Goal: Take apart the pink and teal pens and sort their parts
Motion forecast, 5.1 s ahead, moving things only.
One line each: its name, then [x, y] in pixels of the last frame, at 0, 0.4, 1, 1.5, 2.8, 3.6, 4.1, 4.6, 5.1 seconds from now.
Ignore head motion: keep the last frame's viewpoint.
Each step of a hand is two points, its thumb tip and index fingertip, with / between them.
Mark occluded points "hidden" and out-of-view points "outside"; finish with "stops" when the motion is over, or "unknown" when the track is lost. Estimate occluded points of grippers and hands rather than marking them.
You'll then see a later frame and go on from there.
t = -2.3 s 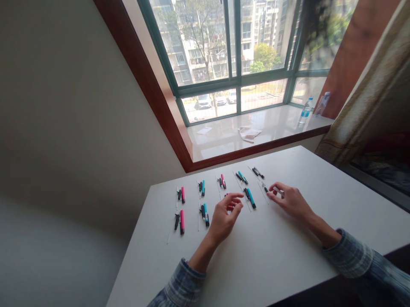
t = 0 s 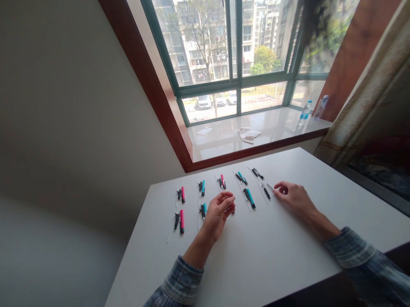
left hand: [236, 199]/[233, 197] [242, 201]/[238, 200] [252, 206]/[251, 201] [247, 205]/[247, 199] [244, 204]/[247, 200] [245, 205]/[248, 203] [228, 198]/[232, 196] [159, 194]/[160, 194] [166, 194]/[168, 195]
right hand: [273, 190]/[275, 190] [272, 189]/[269, 190] [254, 207]/[252, 205] [271, 188]/[273, 189] [266, 196]/[263, 194] [267, 197]/[262, 194] [268, 195]/[265, 194] [252, 195]/[247, 195] [185, 198]/[181, 203]

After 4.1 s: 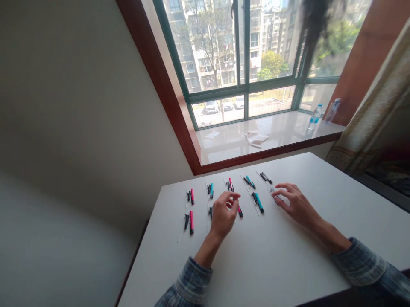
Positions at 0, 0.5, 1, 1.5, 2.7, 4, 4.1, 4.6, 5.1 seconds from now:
black pen grip section: [189, 197] [189, 197] [189, 197] [189, 197] [189, 197] [208, 187] [208, 187] [209, 187] [224, 186]
left hand: [237, 199]/[241, 197] [173, 193]/[174, 193] [180, 194]/[181, 194] [189, 191]/[193, 184] [184, 188]/[182, 192] [184, 183]/[183, 186] [179, 185]/[179, 185] [184, 185]/[183, 186] [197, 177]/[198, 179]
right hand: [276, 198]/[273, 197] [260, 197]/[255, 197] [198, 197]/[194, 201] [196, 187]/[195, 190] [202, 185]/[201, 187] [198, 175]/[200, 182] [199, 174]/[201, 181] [202, 174]/[202, 178] [217, 176]/[217, 176]

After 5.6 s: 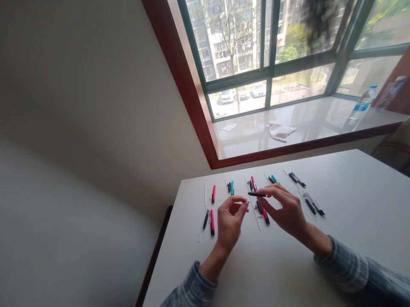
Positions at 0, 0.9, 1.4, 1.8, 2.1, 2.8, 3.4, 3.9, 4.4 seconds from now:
black pen grip section: [257, 194] [256, 200] [256, 201] [258, 200] [257, 200] [256, 200] [257, 202] [258, 204] [256, 206]
right hand: [260, 199]/[256, 195] [263, 203]/[259, 200] [264, 202]/[261, 203] [263, 203]/[260, 198] [261, 204]/[260, 197] [264, 202]/[262, 200] [265, 200]/[267, 210] [265, 200]/[270, 216] [264, 206]/[263, 220]

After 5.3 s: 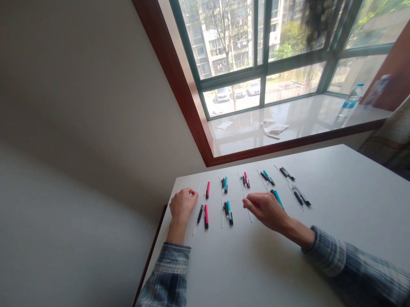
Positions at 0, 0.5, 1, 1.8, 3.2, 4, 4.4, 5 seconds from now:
thin ink refill: [199, 188] [206, 188] [216, 188] [243, 197] [245, 187] [242, 188] [242, 189] [240, 191]
left hand: [195, 194]/[194, 196] [192, 196]/[191, 197] [214, 191]/[214, 193] [247, 202]/[244, 204] [205, 194]/[207, 191] [208, 185]/[205, 187] stops
right hand: [244, 200]/[250, 213] [242, 203]/[249, 215] [241, 203]/[239, 201] [245, 194]/[244, 196] [247, 192]/[247, 195] [247, 193]/[246, 194] [246, 194]/[245, 196] [246, 194]/[243, 194]

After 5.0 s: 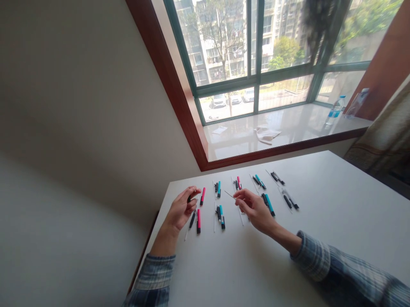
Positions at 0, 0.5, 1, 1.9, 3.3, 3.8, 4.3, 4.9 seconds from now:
black pen grip section: [190, 198] [202, 199] [204, 200] [204, 201] [210, 205] hidden hidden hidden
thin ink refill: [231, 196] [229, 198] [226, 199] [226, 200] [228, 206] [229, 203] [227, 202] [245, 186]
pink pen barrel: [203, 195] [203, 195] [203, 195] [203, 195] [203, 195] [203, 195] [200, 194] [223, 204]
left hand: [197, 189]/[195, 191] [217, 195]/[216, 199] [219, 197]/[219, 200] [220, 198]/[220, 200] [226, 204]/[224, 199] [201, 192]/[197, 191] [205, 198]/[200, 200] [226, 208]/[226, 210]
right hand: [236, 200]/[234, 199] [238, 199]/[232, 199] [238, 200]/[232, 201] [237, 200]/[232, 201] [231, 210]/[228, 209] [232, 208]/[230, 208] [231, 208]/[229, 208] [244, 189]/[244, 187]

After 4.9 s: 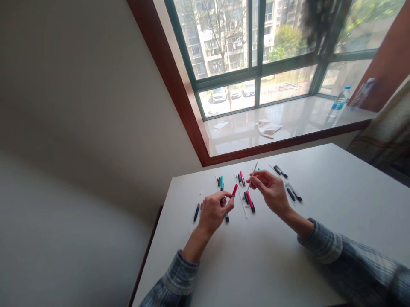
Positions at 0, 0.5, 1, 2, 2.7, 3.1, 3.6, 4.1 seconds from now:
thin ink refill: [252, 176] [253, 176] [248, 180] [251, 180] [246, 182] [252, 187] [254, 189] [262, 181]
pink pen barrel: [234, 191] [240, 195] [242, 193] [191, 185] [205, 181] [226, 190] [232, 195] [238, 192]
small white pen plug: [201, 193] [201, 193] [201, 193] [201, 189] [215, 184] [238, 193] [240, 194] [244, 182]
left hand: [233, 198]/[233, 200] [238, 202]/[239, 202] [239, 201]/[240, 202] [201, 189]/[196, 191] [215, 184]/[213, 186] [238, 195]/[236, 195] [240, 198]/[240, 195] [236, 197]/[242, 198]
right hand: [252, 178]/[251, 177] [252, 179]/[252, 180] [245, 187]/[246, 187] [247, 182]/[248, 186] [247, 186]/[246, 192] [242, 191]/[238, 198] [242, 195]/[238, 202] [246, 184]/[243, 184]

